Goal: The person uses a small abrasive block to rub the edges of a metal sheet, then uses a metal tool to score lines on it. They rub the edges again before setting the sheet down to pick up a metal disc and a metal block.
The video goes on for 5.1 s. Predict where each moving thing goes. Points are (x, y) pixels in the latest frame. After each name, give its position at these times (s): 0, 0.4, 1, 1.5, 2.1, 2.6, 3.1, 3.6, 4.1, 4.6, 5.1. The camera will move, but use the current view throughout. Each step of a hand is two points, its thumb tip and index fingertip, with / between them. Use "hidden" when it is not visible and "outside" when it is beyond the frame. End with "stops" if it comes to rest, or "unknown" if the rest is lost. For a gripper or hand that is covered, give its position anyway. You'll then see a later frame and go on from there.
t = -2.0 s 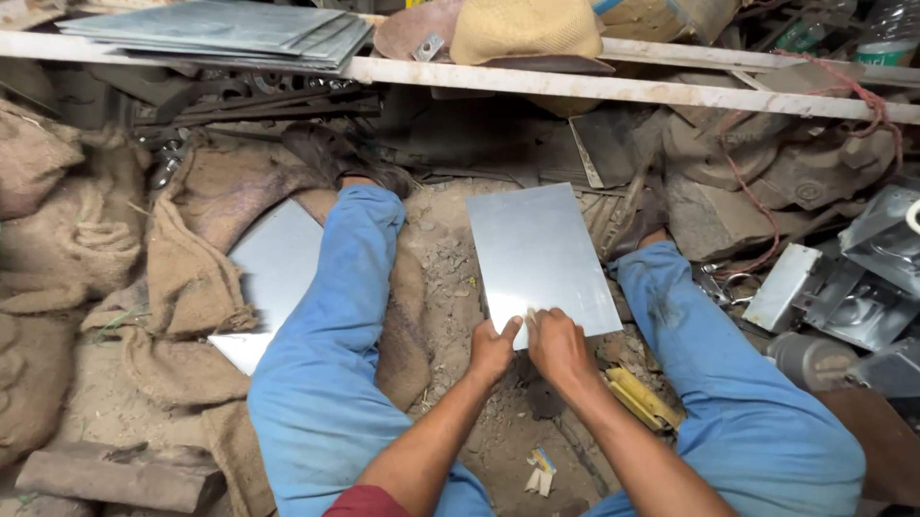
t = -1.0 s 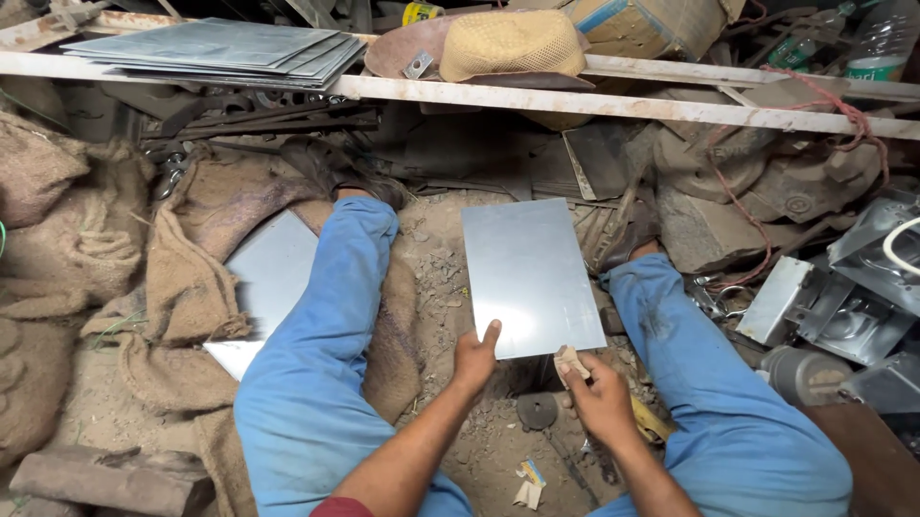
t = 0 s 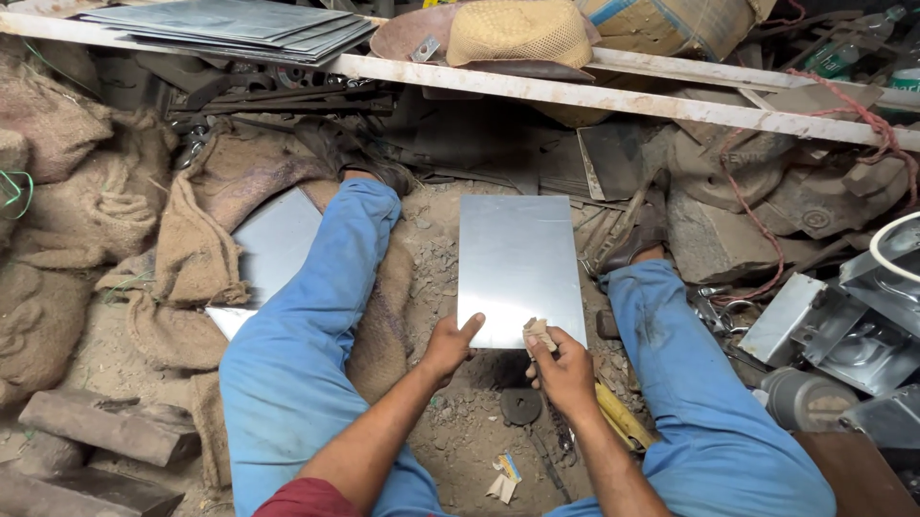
rectangular metal sheet: (519, 270) (519, 270) (515, 271) (516, 271) (516, 271) (514, 272) (513, 272) (515, 271) (505, 269) (499, 269) (497, 267)
cloth-wrapped metal scribing blade: (540, 343) (538, 343) (540, 343) (541, 344) (540, 344) (541, 346) (540, 346) (535, 352) (508, 333) (508, 294) (509, 293)
left hand: (482, 316)/(484, 318) (480, 317)/(482, 318) (482, 363)/(466, 307) (480, 358)/(467, 314) (478, 359)/(468, 316) (481, 364)/(457, 293) (476, 358)/(450, 317) (473, 321)/(471, 341) (469, 321)/(474, 330) stops
right hand: (528, 339)/(527, 334) (528, 339)/(527, 334) (530, 338)/(529, 332) (531, 341)/(530, 336) (530, 341)/(529, 335) (531, 342)/(531, 337) (530, 343)/(530, 338) (526, 351)/(527, 341) (500, 336)/(503, 326) (453, 312)/(449, 306) (444, 314)/(443, 308)

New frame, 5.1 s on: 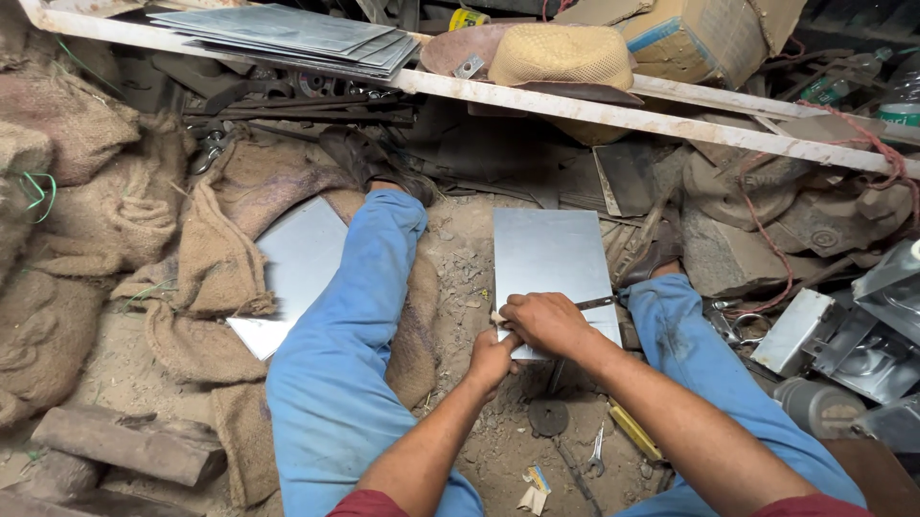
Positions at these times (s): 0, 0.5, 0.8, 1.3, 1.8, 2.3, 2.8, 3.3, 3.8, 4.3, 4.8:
cloth-wrapped metal scribing blade: (578, 306) (577, 317) (594, 317) (586, 307) (549, 325) (585, 311) (584, 314) (548, 328) (585, 309) (591, 313) (549, 317)
right hand: (513, 325)/(509, 319) (576, 325)/(567, 314) (523, 322)/(513, 306) (515, 330)/(504, 321) (554, 331)/(535, 320) (517, 327)/(503, 312) (518, 333)/(501, 320) (544, 335)/(524, 324) (524, 327)/(507, 314) (526, 329)/(511, 321) (552, 327)/(539, 308)

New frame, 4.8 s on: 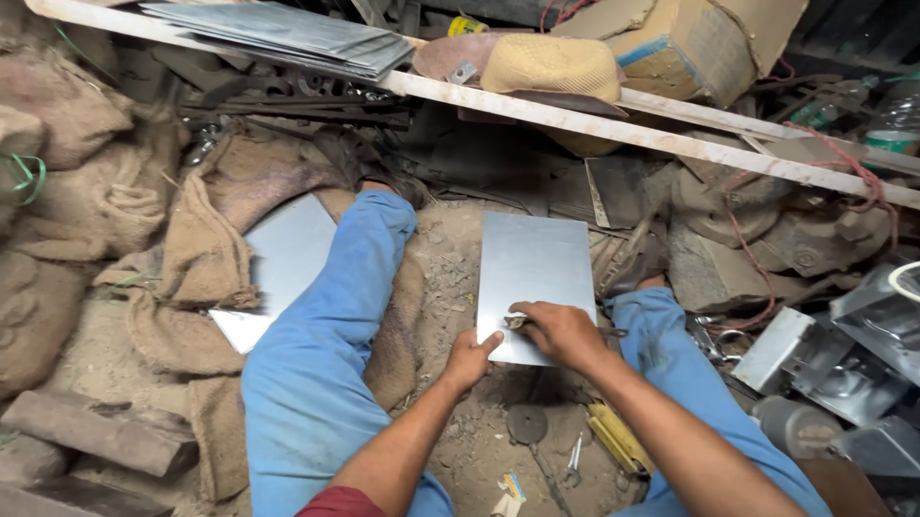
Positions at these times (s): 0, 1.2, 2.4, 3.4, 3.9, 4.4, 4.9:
rectangular metal sheet: (536, 289) (534, 296) (622, 286) (568, 282) (559, 282) (550, 287) (557, 291)
cloth-wrapped metal scribing blade: (525, 322) (600, 352) (642, 396) (638, 358) (593, 405) stops
small square metal template: hidden hidden hidden (498, 333) (474, 324) (477, 337) (542, 391)
left hand: (499, 335)/(505, 338) (498, 342)/(495, 352) (676, 382)/(666, 375) (524, 341)/(490, 319) (492, 325)/(476, 314) (496, 340)/(482, 330) (549, 381)/(541, 379)
right hand: (527, 331)/(515, 312) (602, 357)/(600, 336) (670, 391)/(650, 370) (651, 368)/(659, 328) (574, 251)/(582, 235) (580, 234)/(591, 235) (586, 301)/(597, 314)

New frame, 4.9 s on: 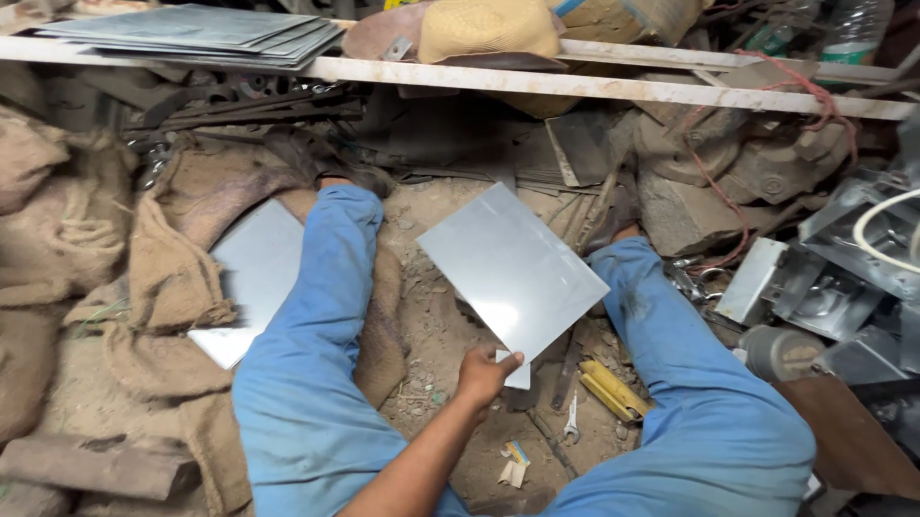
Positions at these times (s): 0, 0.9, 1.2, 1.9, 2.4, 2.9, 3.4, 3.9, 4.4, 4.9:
rectangular metal sheet: (512, 270) (531, 273) (527, 277) (508, 295) (513, 281) (514, 278) (528, 271) stops
metal disc with center hole: (519, 396) (519, 396) (524, 392) (538, 395) (559, 358) (549, 367) (547, 364) (542, 363) stops
small square metal template: (515, 371) (453, 242) (454, 259) (436, 327) (430, 316) hidden hidden hidden hidden hidden
left hand: (520, 359)/(514, 358) (459, 240)/(447, 236) (453, 256)/(435, 251) (432, 319)/(420, 322) (443, 309)/(426, 300) (438, 318)/(435, 313) (456, 312)/(453, 313) (450, 321)/(446, 316) (480, 341)/(454, 294) (475, 344)/(463, 302)
right hand: (530, 279)/(546, 289) (534, 402)/(548, 385) (531, 397)/(544, 381) (543, 411)/(533, 370) (554, 368)/(549, 340) (548, 379)/(539, 346) (546, 366)/(545, 329) (540, 364)/(536, 330) stops

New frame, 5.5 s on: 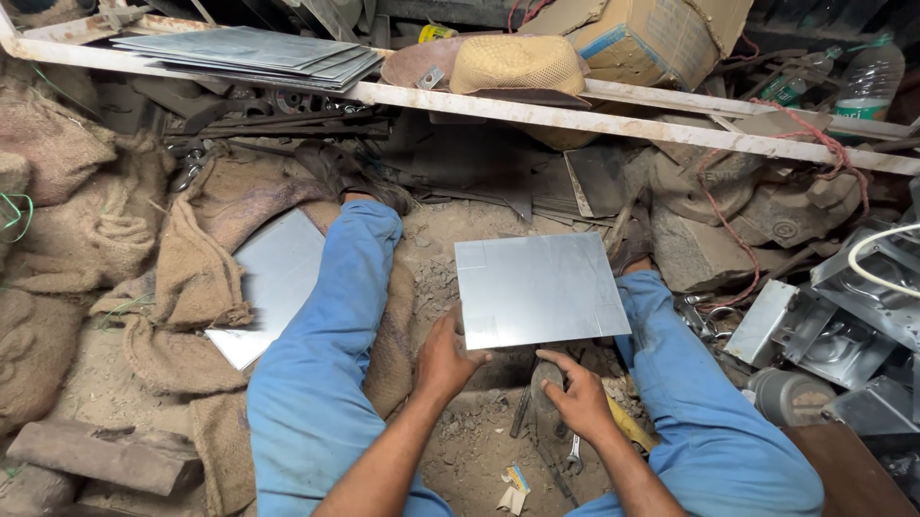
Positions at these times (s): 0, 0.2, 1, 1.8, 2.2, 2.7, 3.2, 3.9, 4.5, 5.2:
metal disc with center hole: (546, 383) (546, 383) (546, 390) (545, 386) (543, 377) (548, 365) (529, 339) (518, 325) (505, 314) (501, 310)
left hand: (491, 360)/(458, 305) (490, 358)/(456, 317) (493, 366)/(445, 316) (454, 343)/(459, 345) (471, 326)/(466, 331) (485, 336)/(476, 341) (482, 335)/(478, 339) (481, 335)/(478, 337) stops
right hand: (545, 384)/(541, 351) (544, 385)/(541, 352) (547, 389)/(545, 357) (543, 383)/(542, 353) (548, 374)/(544, 346) (552, 368)/(554, 339) (528, 341)/(544, 315) (512, 333)/(531, 295) (497, 329)/(512, 285) (494, 322)/(512, 285)

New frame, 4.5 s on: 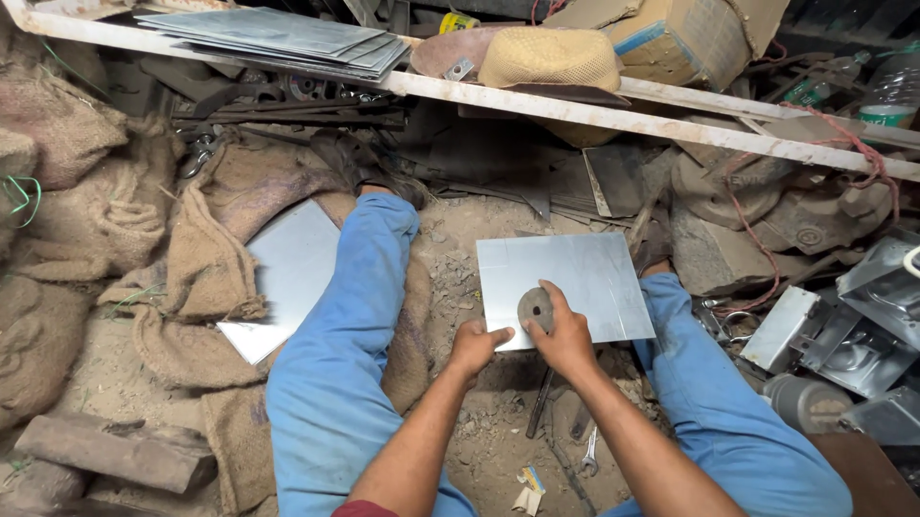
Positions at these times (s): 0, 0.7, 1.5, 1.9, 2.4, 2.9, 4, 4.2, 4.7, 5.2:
metal disc with center hole: (536, 310) (533, 306) (542, 346) (544, 331) (542, 332) (542, 330) (549, 314) (529, 296) (490, 300) (488, 300)
right hand: (528, 325)/(544, 281) (526, 317)/(544, 281) (538, 360)/(550, 319) (536, 340)/(554, 301) (535, 342)/(553, 303) (536, 335)/(552, 299) (541, 324)/(554, 287) (527, 304)/(523, 265) (490, 310)/(478, 284) (488, 308)/(477, 287)

